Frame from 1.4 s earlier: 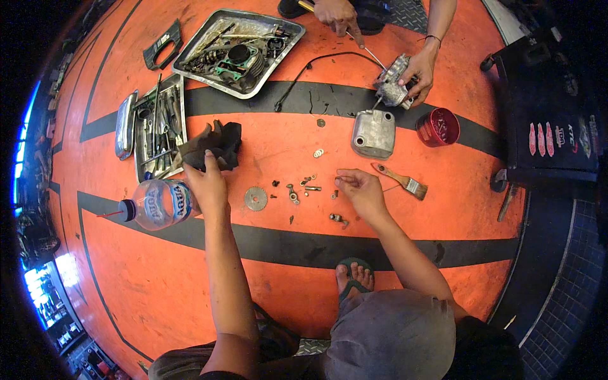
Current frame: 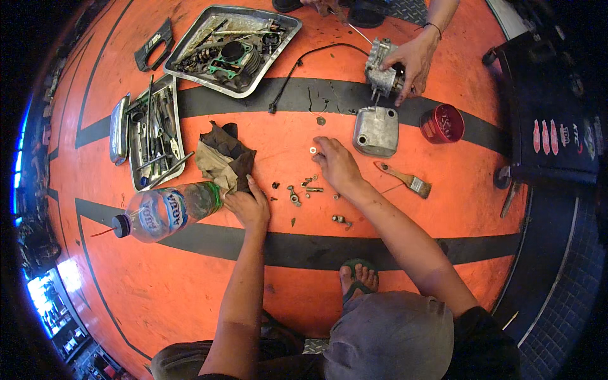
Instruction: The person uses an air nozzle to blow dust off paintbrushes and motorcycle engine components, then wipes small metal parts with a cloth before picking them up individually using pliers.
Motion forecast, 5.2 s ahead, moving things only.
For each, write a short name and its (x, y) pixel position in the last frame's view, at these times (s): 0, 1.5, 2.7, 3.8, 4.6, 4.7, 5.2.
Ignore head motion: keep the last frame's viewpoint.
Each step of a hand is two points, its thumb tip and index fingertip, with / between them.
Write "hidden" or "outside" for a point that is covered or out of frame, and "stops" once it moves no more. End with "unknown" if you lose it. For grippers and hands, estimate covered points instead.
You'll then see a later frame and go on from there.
thin bent metal wire: (392, 188) (392, 188) (392, 188) (380, 197) (361, 186) (361, 187) (337, 197)
small silver washers: (313, 150) hidden (310, 226) (303, 219) hidden hidden hidden
left hand: (253, 178)/(236, 188) (245, 187)/(230, 185) (305, 210)/(327, 202) (298, 203)/(310, 200) (319, 219)/(316, 210) (322, 219)/(320, 207) (332, 194)/(330, 191)
right hand: (317, 156)/(320, 146) (368, 167)/(368, 166) (311, 231)/(316, 222) (385, 199)/(383, 189) (367, 190)/(365, 186) (364, 190)/(364, 186) (344, 195)/(345, 194)

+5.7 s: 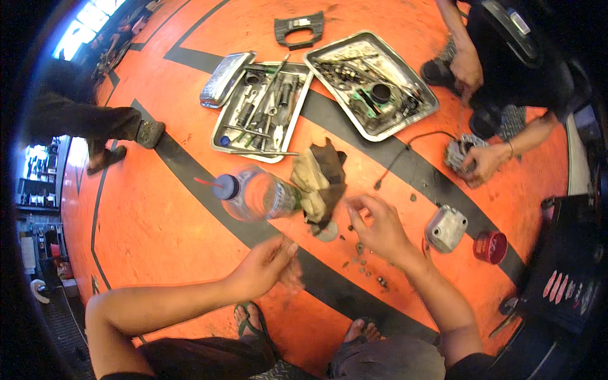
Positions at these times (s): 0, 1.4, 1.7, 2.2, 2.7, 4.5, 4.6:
combination pliers with green handles: hidden (384, 293) (359, 342) (328, 332) (314, 331) (321, 327) (321, 329)
thin bent metal wire: hidden (276, 260) (251, 341) (244, 336) (229, 307) (252, 298) (252, 300)
left hand: (295, 247)/(295, 261) (275, 265)/(294, 259) (247, 316)/(276, 307) (216, 296)/(245, 313) (224, 288)/(245, 294) (236, 299)/(255, 292) (237, 299)/(256, 292)
right hand: (351, 209)/(348, 198) (420, 326)/(393, 311) outside/(358, 375) outside/(340, 372) outside/(328, 373) outside/(347, 375) outside/(345, 376)

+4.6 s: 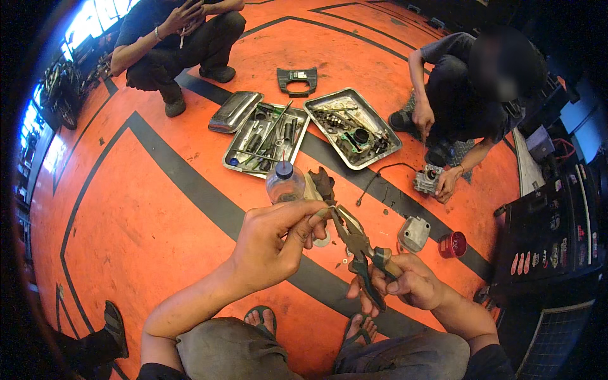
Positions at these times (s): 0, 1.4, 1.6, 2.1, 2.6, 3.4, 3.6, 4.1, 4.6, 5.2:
combination pliers with green handles: (359, 247) (366, 249) (365, 251) (361, 254) (370, 256) (362, 267) (365, 255) (382, 244) (380, 241) (380, 248)
thin bent metal wire: (331, 207) (335, 208) (338, 210) (351, 215) (344, 223) (353, 220) (351, 208) (356, 204) (355, 200) (364, 215)
left hand: (312, 218)/(328, 208) (322, 218)/(330, 227) (328, 220)/(334, 232) (346, 228)/(359, 226) (330, 225)/(356, 225) (372, 245)/(408, 248) (361, 235)/(377, 234) (344, 221)/(347, 233) (344, 218)/(346, 235) (347, 236)/(347, 237)
right hand: (390, 285)/(381, 290) (366, 288)/(364, 292) (362, 288)/(361, 294) (346, 290)/(340, 295) (369, 294)/(358, 301) (355, 314)/(346, 321) (369, 302)/(351, 312) (389, 282)/(342, 260) (383, 277)/(350, 277) (366, 272)/(357, 281)

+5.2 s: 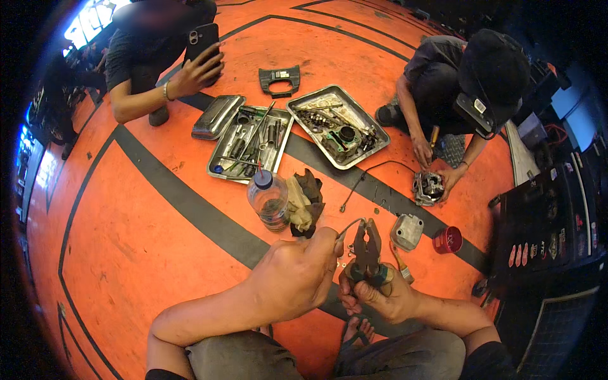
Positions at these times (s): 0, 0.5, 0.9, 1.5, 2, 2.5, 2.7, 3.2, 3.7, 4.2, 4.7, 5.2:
combination pliers with green handles: (368, 258) (367, 253) (363, 240) (369, 256) (360, 263) (380, 255) (429, 282) (439, 355) (445, 355) (456, 303) (413, 265) (391, 267)
thin bent metal wire: (349, 226) (357, 229) (348, 220) (340, 227) (325, 239) (351, 225) (419, 248) (455, 326) (458, 327) (459, 267) (400, 230) (374, 230)
left hand: (331, 250)/(330, 250) (337, 272)/(331, 261) (339, 252)/(333, 259) (306, 254)/(323, 233) (286, 245)/(308, 235) (315, 228)/(340, 220) (395, 239)/(415, 237) (451, 310)/(459, 319) (446, 311)/(455, 319) (442, 256)/(458, 261) (369, 225)/(389, 222) (345, 230)/(359, 223)
right hand: (353, 286)/(345, 294) (341, 274)/(337, 268) (336, 267)/(329, 251) (374, 283)/(349, 262) (374, 290)/(360, 283) (395, 282)/(389, 280) (437, 307)/(426, 308) (436, 371)/(420, 371) (442, 375)/(421, 375) (461, 326)/(435, 319) (429, 293)/(399, 291) (404, 298)/(377, 294)

